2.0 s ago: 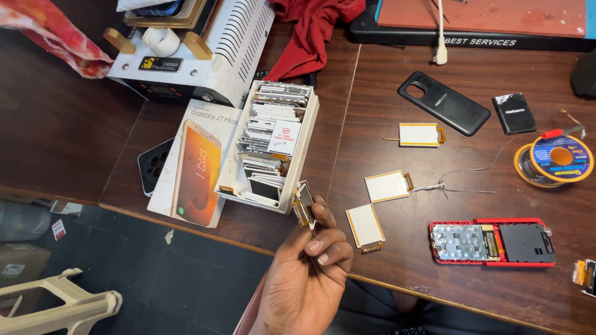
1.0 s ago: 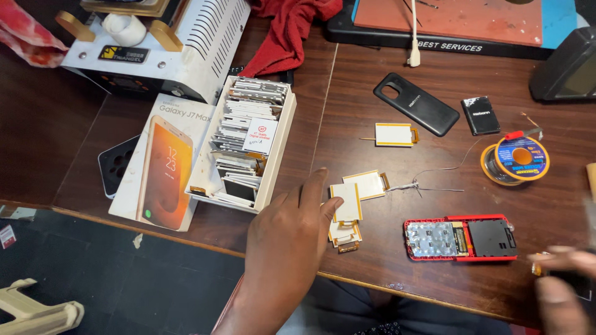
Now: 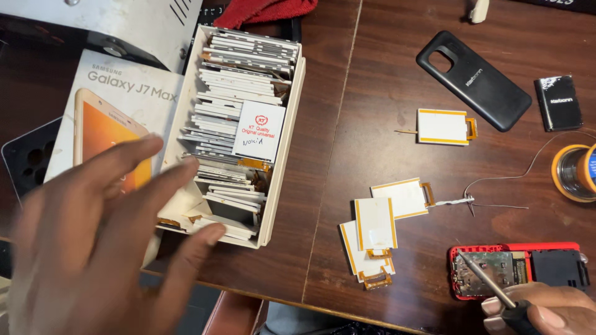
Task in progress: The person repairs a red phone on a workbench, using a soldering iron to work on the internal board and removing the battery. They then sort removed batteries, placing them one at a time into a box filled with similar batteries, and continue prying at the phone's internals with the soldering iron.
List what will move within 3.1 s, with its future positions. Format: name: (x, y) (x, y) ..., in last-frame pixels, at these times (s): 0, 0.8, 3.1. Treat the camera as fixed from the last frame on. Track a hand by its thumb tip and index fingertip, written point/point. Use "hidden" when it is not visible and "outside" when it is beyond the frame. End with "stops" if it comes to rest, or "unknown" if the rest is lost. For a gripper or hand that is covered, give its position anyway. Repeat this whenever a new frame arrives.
soldering iron: (520, 316) (530, 325) hidden
left hand: (256, 241)/(237, 189) (359, 321)/(364, 311) (138, 204)/(144, 195)
right hand: (523, 296)/(499, 299) (542, 311)/(511, 309) unknown

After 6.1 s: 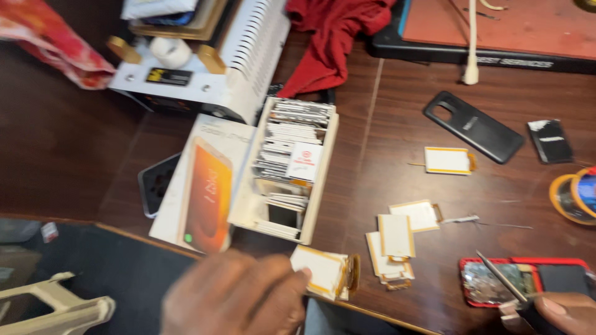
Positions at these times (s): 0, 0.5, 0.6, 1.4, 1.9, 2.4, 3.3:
stack of white LCD panels with orange edges: (321, 272) (358, 288) (359, 288) (355, 284) (358, 290) (348, 295) (330, 286)
left hand: (293, 282)/(299, 260) outside/(348, 295) (360, 327)/(348, 276) (359, 304)/(350, 269) (357, 315)/(353, 282) (346, 317)/(338, 282) (320, 285)/(319, 266)

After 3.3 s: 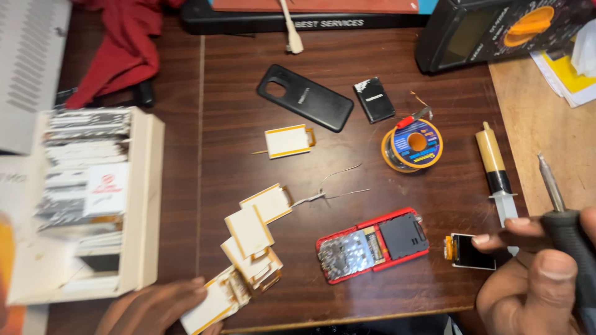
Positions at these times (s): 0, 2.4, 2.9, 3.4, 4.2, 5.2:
stack of white LCD panels with orange edges: (210, 303) outside (214, 334) outside outside (198, 322)
white LCD panels with metal edges: hidden (220, 295) (221, 291) (221, 293) (216, 292) (222, 322)
left hand: (197, 307)/(194, 286) outside/(195, 322) outside/(195, 323) outside/(194, 322) outside/(183, 322) outside/(174, 303)

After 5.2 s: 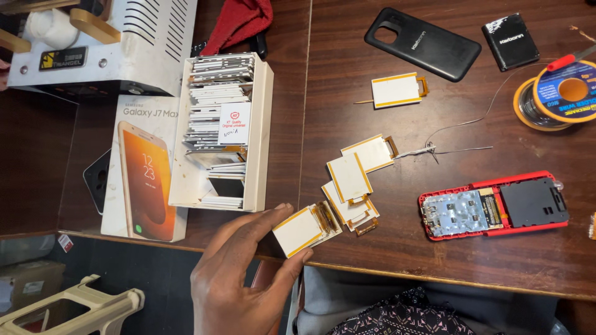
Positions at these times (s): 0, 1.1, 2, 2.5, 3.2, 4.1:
stack of white LCD panels with orange edges: (300, 231) (473, 302) (475, 316) (478, 316) (499, 231) (501, 228)
left hand: (305, 251)/(282, 209) (493, 331)/(470, 257) outside/(457, 278) (478, 330)/(474, 268) (508, 267)/(494, 197) (520, 262)/(499, 189)
right hand: (568, 267)/(583, 242) outside outside/(585, 231) (528, 333)/(592, 230) (540, 263)/outside (553, 255)/outside

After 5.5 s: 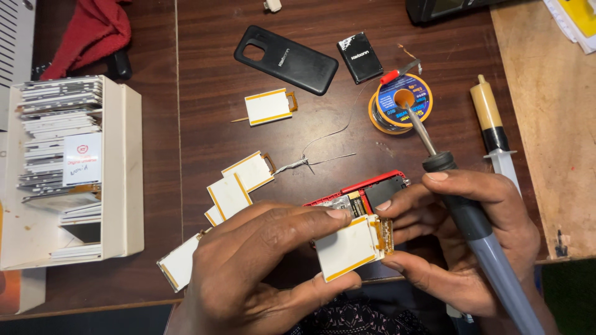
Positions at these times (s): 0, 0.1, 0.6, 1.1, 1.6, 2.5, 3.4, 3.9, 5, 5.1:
soldering iron: (468, 214) (471, 216) (477, 210) hidden hidden hidden (419, 279) (433, 268) (440, 270) (439, 272)
stack of white LCD panels with orange edges: (349, 248) (351, 249) (208, 268) (182, 264) (180, 271) stops
stack of black-faced LCD screens: (83, 229) (83, 229) (83, 229) (83, 229) (87, 231) (82, 286) (337, 275) (341, 273) (334, 273) (335, 274)
left hand: (359, 285)/(337, 213) (355, 286)/(336, 222) (223, 284)/(184, 245) (192, 286)/(161, 249) (46, 250)/(39, 223) outside/(21, 307) (321, 302)/(313, 278) (312, 292)/(315, 269) (299, 290)/(298, 268) (299, 292)/(298, 270)
right hand: (394, 257)/(434, 174) (397, 258)/(439, 176) (403, 251)/(445, 167) (416, 224)/(426, 174) (408, 205)/(414, 161) (423, 210)/(427, 170) (352, 310)/(386, 234) (371, 285)/(406, 226) (376, 290)/(416, 230) (374, 292)/(415, 233)

